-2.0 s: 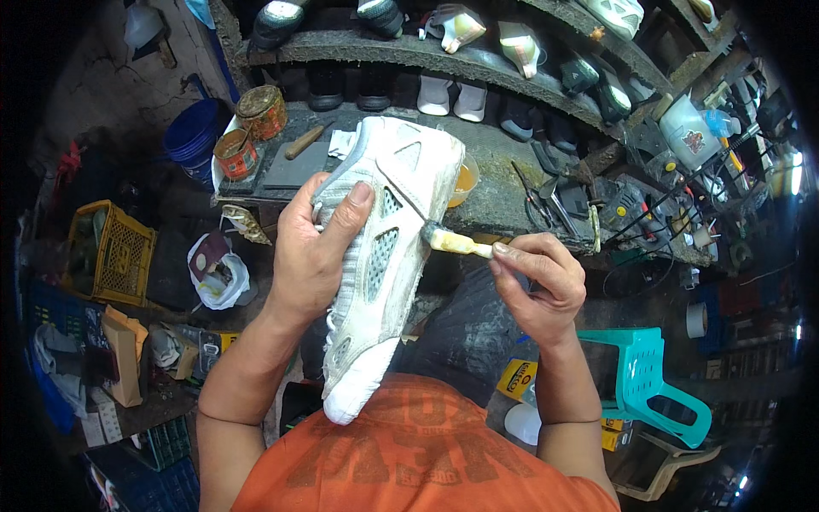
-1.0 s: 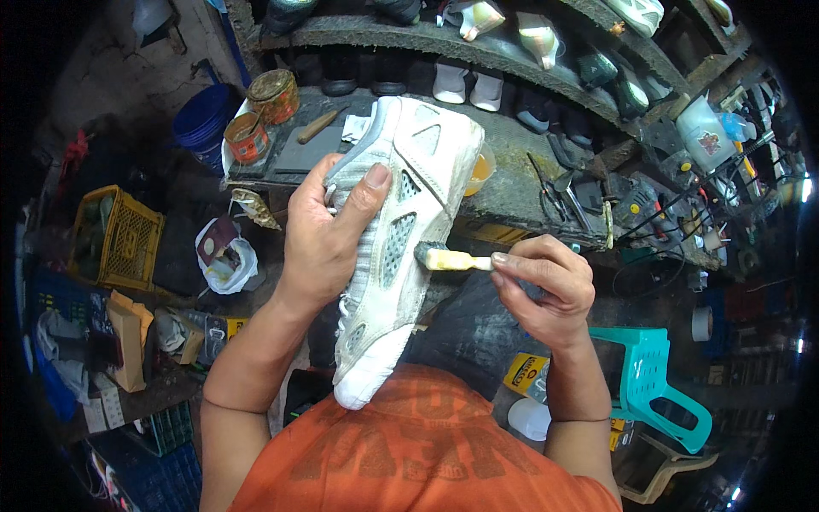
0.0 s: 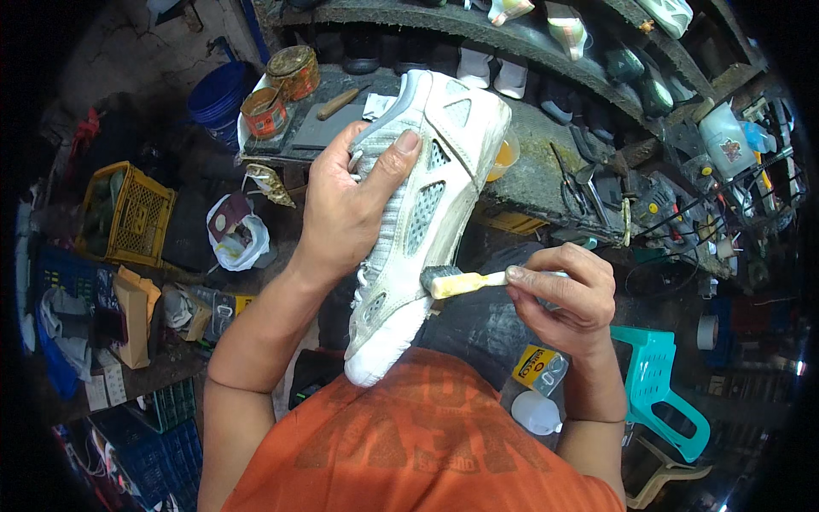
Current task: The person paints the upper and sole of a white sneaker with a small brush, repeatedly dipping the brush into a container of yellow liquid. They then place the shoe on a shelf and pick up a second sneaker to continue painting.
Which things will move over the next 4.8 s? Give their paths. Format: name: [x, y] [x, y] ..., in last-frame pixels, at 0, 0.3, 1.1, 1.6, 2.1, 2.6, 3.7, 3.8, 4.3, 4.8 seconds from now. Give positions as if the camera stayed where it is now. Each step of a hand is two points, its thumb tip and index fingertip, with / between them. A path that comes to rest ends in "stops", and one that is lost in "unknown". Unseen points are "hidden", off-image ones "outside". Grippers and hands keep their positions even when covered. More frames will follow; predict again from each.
white sneaker: [420, 215] [417, 214] [370, 214] [331, 159] [363, 195] [400, 216] [417, 237] [418, 236] [409, 234] [428, 245]
small brush: [486, 280] [485, 288] [542, 156] [514, 164] [512, 186] [512, 275] [505, 296] [505, 298] [501, 323] [487, 330]
left hand: [414, 139]/[409, 144] [408, 133]/[406, 140] [326, 143]/[382, 145] [307, 160]/[293, 125] [312, 116]/[326, 115] [350, 121]/[366, 121] [371, 130]/[383, 121] [370, 130]/[383, 124] [357, 121]/[376, 119] [373, 119]/[393, 115]
right hand: [511, 284]/[510, 272] [513, 290]/[509, 279] [556, 187]/[557, 172] [538, 166]/[541, 162] [527, 198]/[525, 198] [529, 291]/[523, 270] [528, 303]/[529, 285] [529, 305]/[530, 288] [527, 324]/[526, 306] [480, 326]/[495, 305]

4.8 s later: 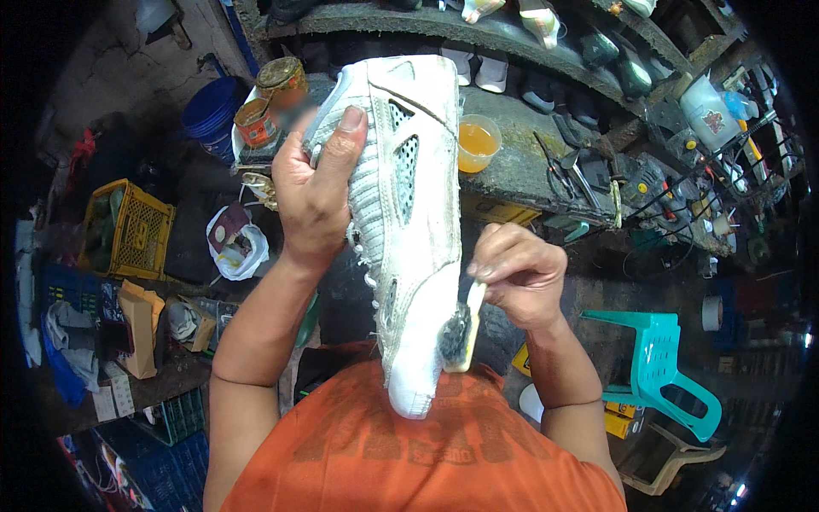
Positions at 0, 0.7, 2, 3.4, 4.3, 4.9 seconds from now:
white sneaker: [409, 224] [399, 207] [401, 197] [355, 195] [368, 246] [350, 260]
small brush: [475, 305] [498, 285] [494, 310] [520, 134] [443, 173] [466, 154]
left hand: [351, 113]/[370, 110] [343, 103]/[357, 97] [355, 89]/[364, 93] [302, 132]/[353, 116] [383, 206]/[394, 189] [369, 189]/[398, 184]
right hand: [468, 302]/[480, 280] [518, 287]/[516, 265] [517, 307]/[515, 288] [545, 149]/[545, 147] [478, 178]/[473, 167] [493, 176]/[494, 163]

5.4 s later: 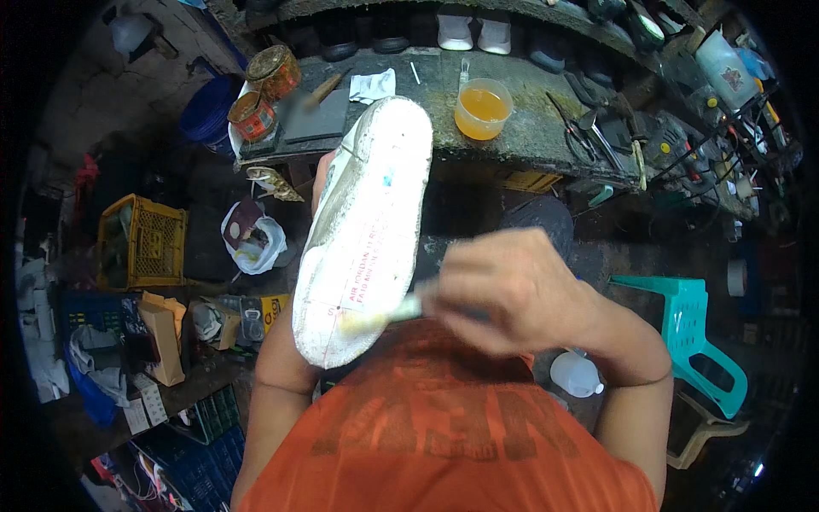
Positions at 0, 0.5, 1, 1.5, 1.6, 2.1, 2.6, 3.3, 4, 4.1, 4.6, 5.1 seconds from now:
white sneaker: [365, 230] [329, 205] [368, 137] [366, 185] [363, 196] [392, 202] [409, 211] [387, 216] [397, 213] [395, 208] [380, 201] [350, 140]
small brush: [397, 311] [558, 115] [541, 168] [501, 97] [508, 96] [494, 134] [430, 171] [466, 126] [453, 123] [402, 228] [422, 289] [548, 167]
left hand: [370, 186]/[392, 161] [330, 170]/[375, 163] [297, 166]/[355, 122] [342, 176]/[374, 168] [342, 187]/[370, 176] [365, 185]/[392, 176] [383, 191]/[408, 177] [359, 189]/[389, 177] [372, 180]/[399, 166] [376, 184]/[402, 170] [366, 181]/[394, 177] [357, 117]/[366, 102]
right hand: [450, 281]/[448, 270] [496, 161]/[501, 103] [444, 192]/[467, 148] [534, 109]/[526, 106] [525, 103]/[525, 99] [519, 146]/[516, 143] [474, 183]/[473, 171] [500, 137]/[504, 132] [475, 157]/[478, 146] [453, 204]/[451, 192] [472, 256]/[469, 251] [469, 225]/[486, 164]

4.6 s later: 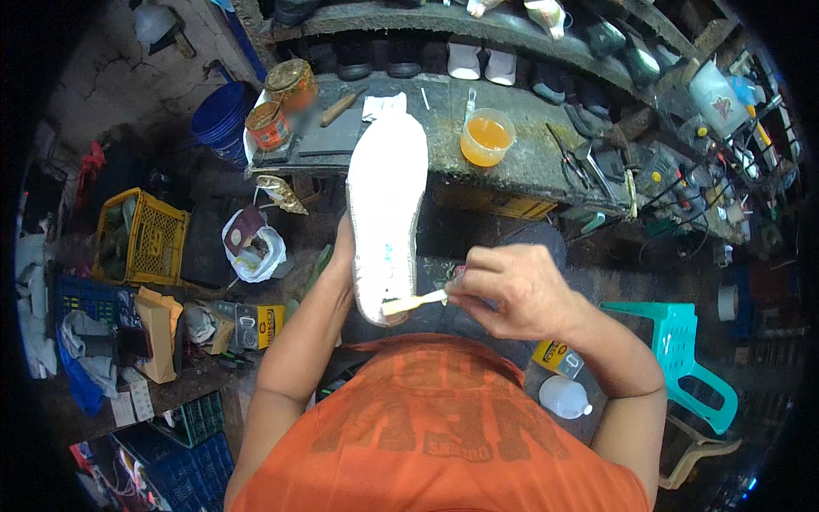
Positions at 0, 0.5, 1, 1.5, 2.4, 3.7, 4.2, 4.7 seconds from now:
white sneaker: [386, 218] [363, 158] [458, 101] [707, 172] [729, 209] [673, 25] [718, 88] [744, 175]
small brush: [425, 300] [545, 193] [573, 213] [708, 298] [722, 296] [728, 177] [729, 291] [721, 339]
left hand: [375, 198]/[400, 197] [371, 137]/[380, 123] [429, 98]/[446, 92] [363, 134]/[376, 147] [355, 206]/[360, 193] [304, 333]/[305, 336] [293, 345]/[298, 347] [295, 312]/[296, 313]
right hand: [472, 271]/[470, 267] [471, 243]/[489, 188] [490, 215]/[517, 179] [688, 260]/[676, 268] [700, 270]/[689, 278] [664, 136]/[654, 139] [716, 263]/[700, 259] [714, 299]/[685, 305]

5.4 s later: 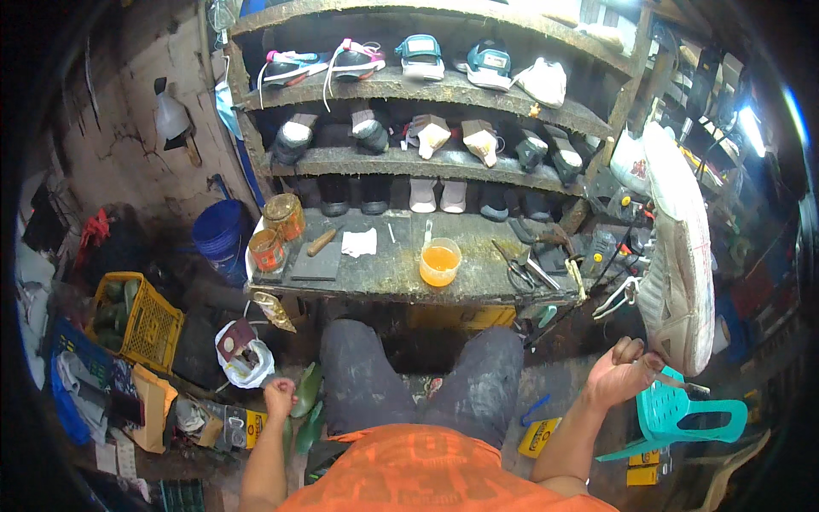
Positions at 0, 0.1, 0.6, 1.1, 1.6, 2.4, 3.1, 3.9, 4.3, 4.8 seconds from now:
white sneaker: [676, 256] [679, 254] [700, 272] [698, 279] [687, 271] [672, 271] [662, 250] [664, 263] [668, 270] [666, 289]
small brush: [678, 384] [679, 384] [685, 401] [684, 401] [680, 395] [676, 380] [674, 367] [672, 369] [668, 367] [654, 375]
black sneaker with white sole: [369, 131] [369, 131] [369, 131] [369, 131] [369, 131] [351, 130] [364, 238] [363, 249] stops
flat gray sole piece: hidden hidden hidden hidden hidden hidden [366, 134] [371, 131] [479, 122] [574, 100]
left hand: [292, 384]/[292, 384] [289, 365]/[290, 375] [293, 344]/[296, 360] [300, 336]/[299, 336] [333, 209]/[318, 202] [361, 131]/[311, 132] [350, 262]/[313, 248] [352, 139]/[358, 122] [441, 124]/[449, 114] [572, 84]/[571, 85]
right hand: [654, 349]/[644, 361] [657, 348]/[647, 361] [669, 360]/[660, 371] [667, 361]/[655, 381] [660, 360]/[647, 379] [658, 351]/[640, 369] [651, 343]/[642, 352] [653, 345]/[642, 355] [656, 346]/[638, 357] [650, 355]/[637, 370]

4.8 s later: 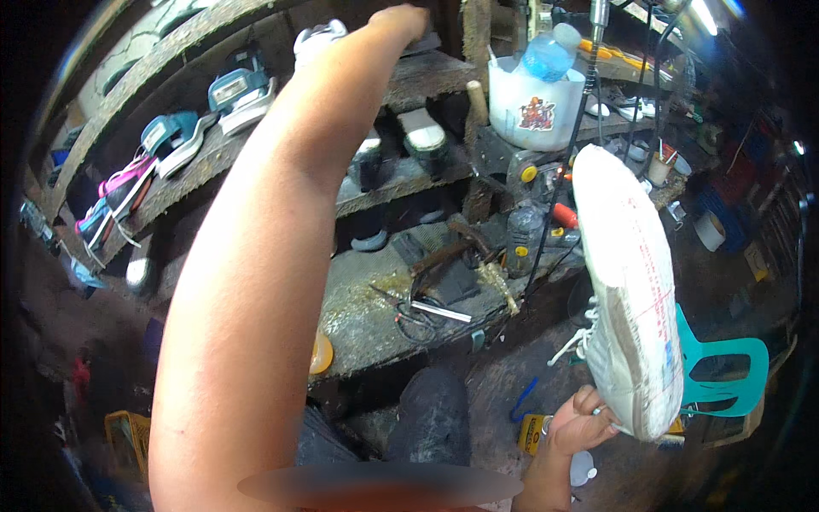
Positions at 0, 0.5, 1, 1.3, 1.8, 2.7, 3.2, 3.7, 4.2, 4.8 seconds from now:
white sneaker: [630, 294] [561, 238] [420, 19] [422, 25] [408, 29] stops
small brush: [619, 426] [648, 390] [484, 38] [479, 31] [469, 33] [655, 317] [639, 355] [654, 389] [630, 419] [642, 428]
white sneaker: [317, 38] [317, 38] [317, 38] [317, 38] [317, 38] [473, 147] [481, 200] [520, 213] [526, 252] [563, 294]
black sneaker with white sole: [138, 269] [138, 269] [138, 269] [138, 269] [138, 269] [145, 258] [164, 255] [175, 258] stops
flat gray sole piece: [422, 45] [404, 43] hidden hidden hidden hidden hidden hidden hidden hidden
flat gray sole piece: hidden hidden hidden hidden hidden hidden [133, 282] [152, 253] [140, 268] [348, 59]
left hand: [411, 25]/[411, 27] [371, 19]/[373, 10] [229, 372]/[216, 343] [238, 411]/[228, 387] [243, 416]/[232, 392] [163, 263]/[125, 259] [179, 271]/[150, 253] [149, 243]/[146, 235] [133, 277]/[129, 268] [336, 45]/[342, 37]
right hand: [613, 401]/[596, 419] [598, 357]/[594, 335] [440, 36]/[461, 36] [435, 37]/[457, 40] [397, 44]/[445, 27] [597, 258]/[599, 215] [591, 316]/[594, 270] [612, 360]/[621, 303] [590, 395]/[615, 338] [613, 416]/[629, 364]

